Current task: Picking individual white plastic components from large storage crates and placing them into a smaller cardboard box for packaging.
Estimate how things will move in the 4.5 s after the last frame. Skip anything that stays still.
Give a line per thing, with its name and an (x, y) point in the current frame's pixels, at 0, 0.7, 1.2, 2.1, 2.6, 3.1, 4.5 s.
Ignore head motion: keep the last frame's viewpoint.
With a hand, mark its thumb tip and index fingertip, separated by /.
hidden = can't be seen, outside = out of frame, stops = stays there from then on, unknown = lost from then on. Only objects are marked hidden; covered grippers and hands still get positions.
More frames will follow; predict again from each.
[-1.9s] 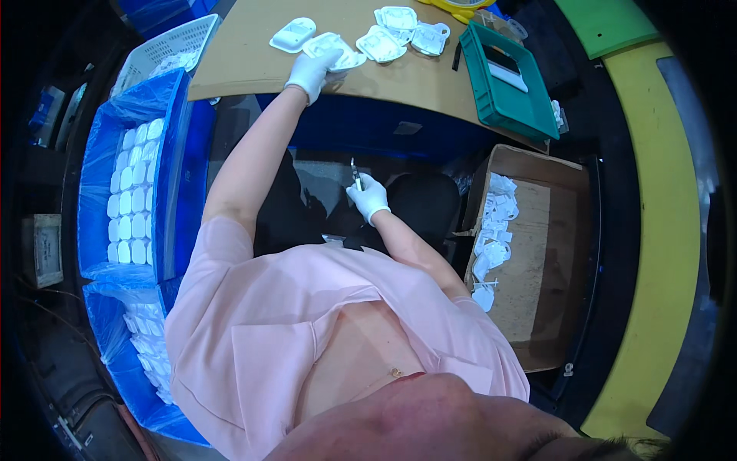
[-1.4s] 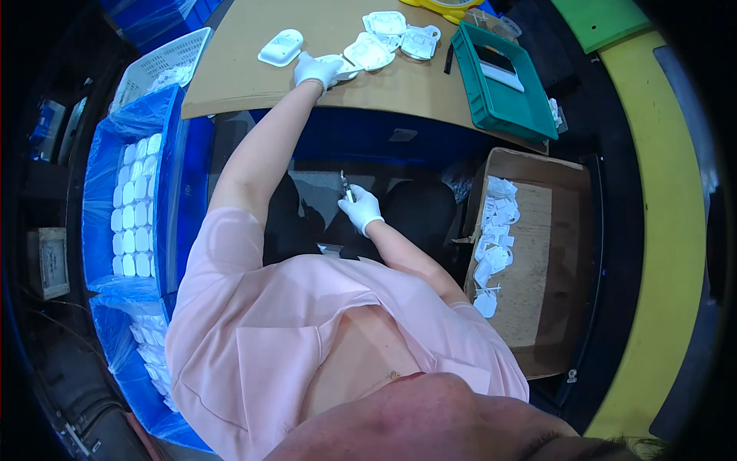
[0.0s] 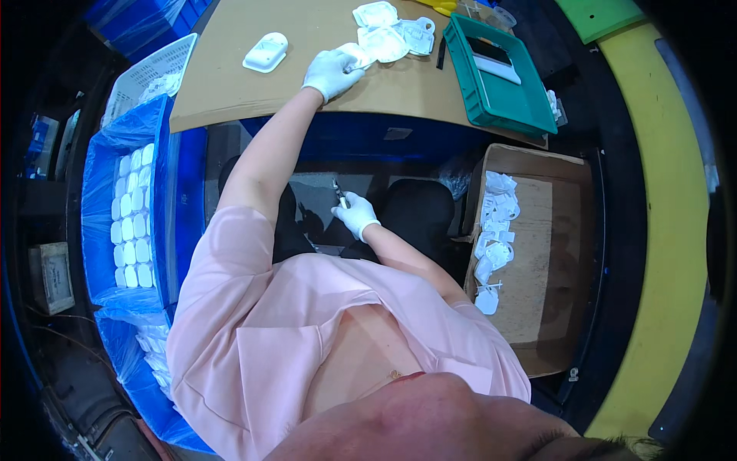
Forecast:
small metal cutting pliers: (340, 195) (341, 209) (471, 180) (492, 252) (497, 271) (494, 280) (529, 240)
left hand: (360, 71)/(353, 65) (353, 69)/(346, 64) (354, 69)/(346, 58) (351, 69)/(347, 63) (348, 69)/(343, 65) (346, 70)/(339, 64) (340, 79)/(334, 72)
right hand: (334, 210)/(340, 199) (366, 175)/(339, 188) (476, 217)/(457, 180) (478, 269)/(484, 269) (486, 273)/(495, 276) (481, 283)/(487, 286) (508, 239)/(516, 241)

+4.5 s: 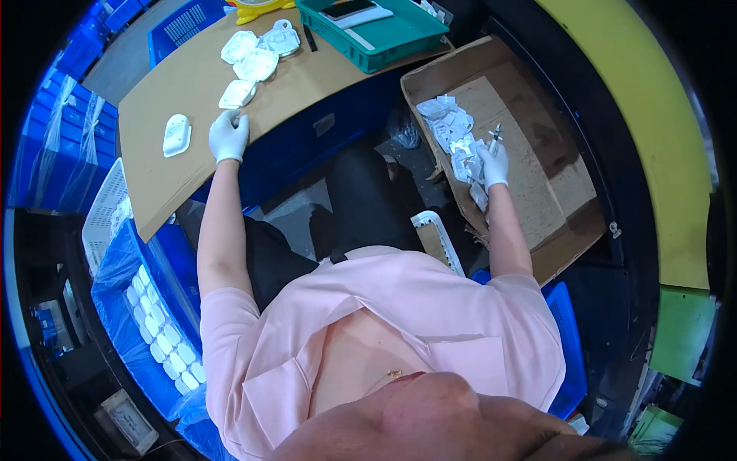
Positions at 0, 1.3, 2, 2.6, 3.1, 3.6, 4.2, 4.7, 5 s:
small metal cutting pliers: (496, 136) (512, 175) (470, 177) (426, 155) (462, 157) (489, 198) (478, 165) (466, 140) (457, 124)
white plastic hinged lid: (479, 197) (479, 197) (434, 187) (391, 179) (212, 151) (179, 144) (171, 135) stops
left hand: (244, 115)/(237, 114) (256, 176)/(245, 154) (299, 203)/(298, 193) (381, 198)/(374, 162) (215, 154)/(209, 144) (190, 159)/(160, 159) (179, 151)/(157, 148) (183, 154)/(154, 157) (183, 153)/(155, 157)
right hand: (477, 148)/(486, 145) (508, 192)/(516, 186) (469, 185)/(473, 184) (424, 166)/(416, 158) (452, 174)/(454, 167) (482, 206)/(483, 208) (468, 176)/(468, 174) (434, 116)/(430, 111) (453, 133)/(450, 123)

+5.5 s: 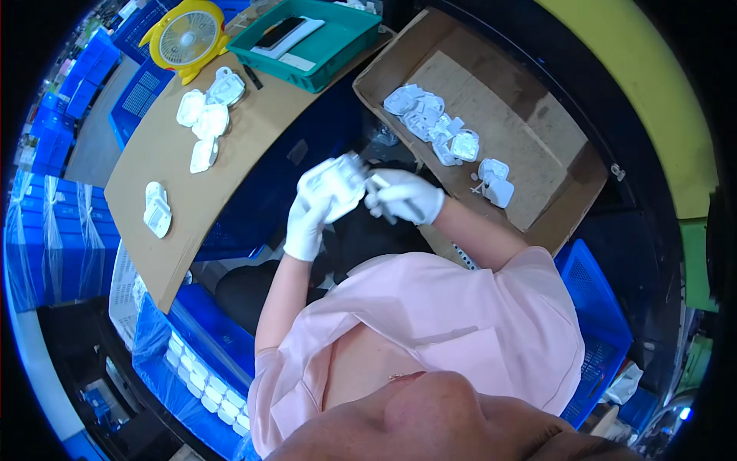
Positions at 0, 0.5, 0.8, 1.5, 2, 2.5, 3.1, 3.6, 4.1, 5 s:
small metal cutting pliers: (375, 188) (451, 131) (458, 143) (470, 164) (498, 142) (494, 148) (489, 155) (495, 176) (502, 130) (304, 228)
white plastic hinged lid: (334, 187) (156, 254) (151, 240) (152, 253) stops
left hand: (326, 201)/(313, 174) (159, 242)/(149, 240) (162, 233)/(138, 265) (184, 251)/(161, 266) (282, 244)/(280, 234) (297, 263)/(289, 258) (294, 260)/(287, 257) (326, 268)/(319, 265) (341, 260)/(337, 258) (271, 240)/(283, 220)
right hand: (382, 196)/(370, 191) (441, 152)/(450, 140) (466, 183)/(473, 178) (462, 171)/(472, 168) (490, 151)/(491, 151) (613, 293)/(617, 293) (486, 170)/(492, 165) (493, 193)/(497, 186) (478, 139)/(486, 136) (306, 242)/(298, 237)

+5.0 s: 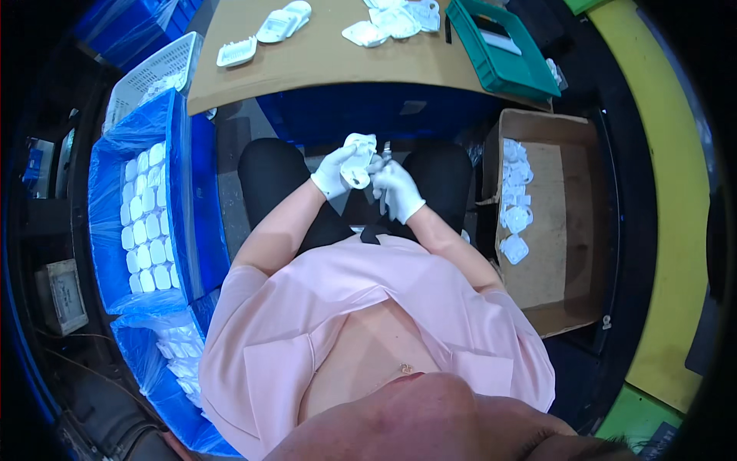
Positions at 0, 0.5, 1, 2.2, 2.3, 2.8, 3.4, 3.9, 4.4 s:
small metal cutting pliers: (386, 161) (378, 190) (372, 196) (368, 198) (369, 197) (368, 189) (369, 187) (472, 153) hidden
white plastic hinged lid: (358, 159) (352, 155) (357, 161) (359, 166) (360, 168) (344, 156) (296, 50) (305, 41) (307, 41)
left hand: (352, 144)/(372, 140) (351, 145)/(364, 132) (360, 159)/(371, 136) (366, 172)/(375, 149) (367, 172)/(376, 151) (345, 140)/(352, 128) (295, 45)/(293, 42) (297, 52)/(288, 45) (287, 86)/(285, 66)
right hand: (378, 173)/(371, 163) (378, 210)/(379, 176) (381, 214)/(375, 187) (386, 206)/(373, 197) (385, 206)/(372, 197) (378, 206)/(371, 192) (374, 205)/(371, 186) (455, 164)/(458, 157) (512, 215)/(515, 218)

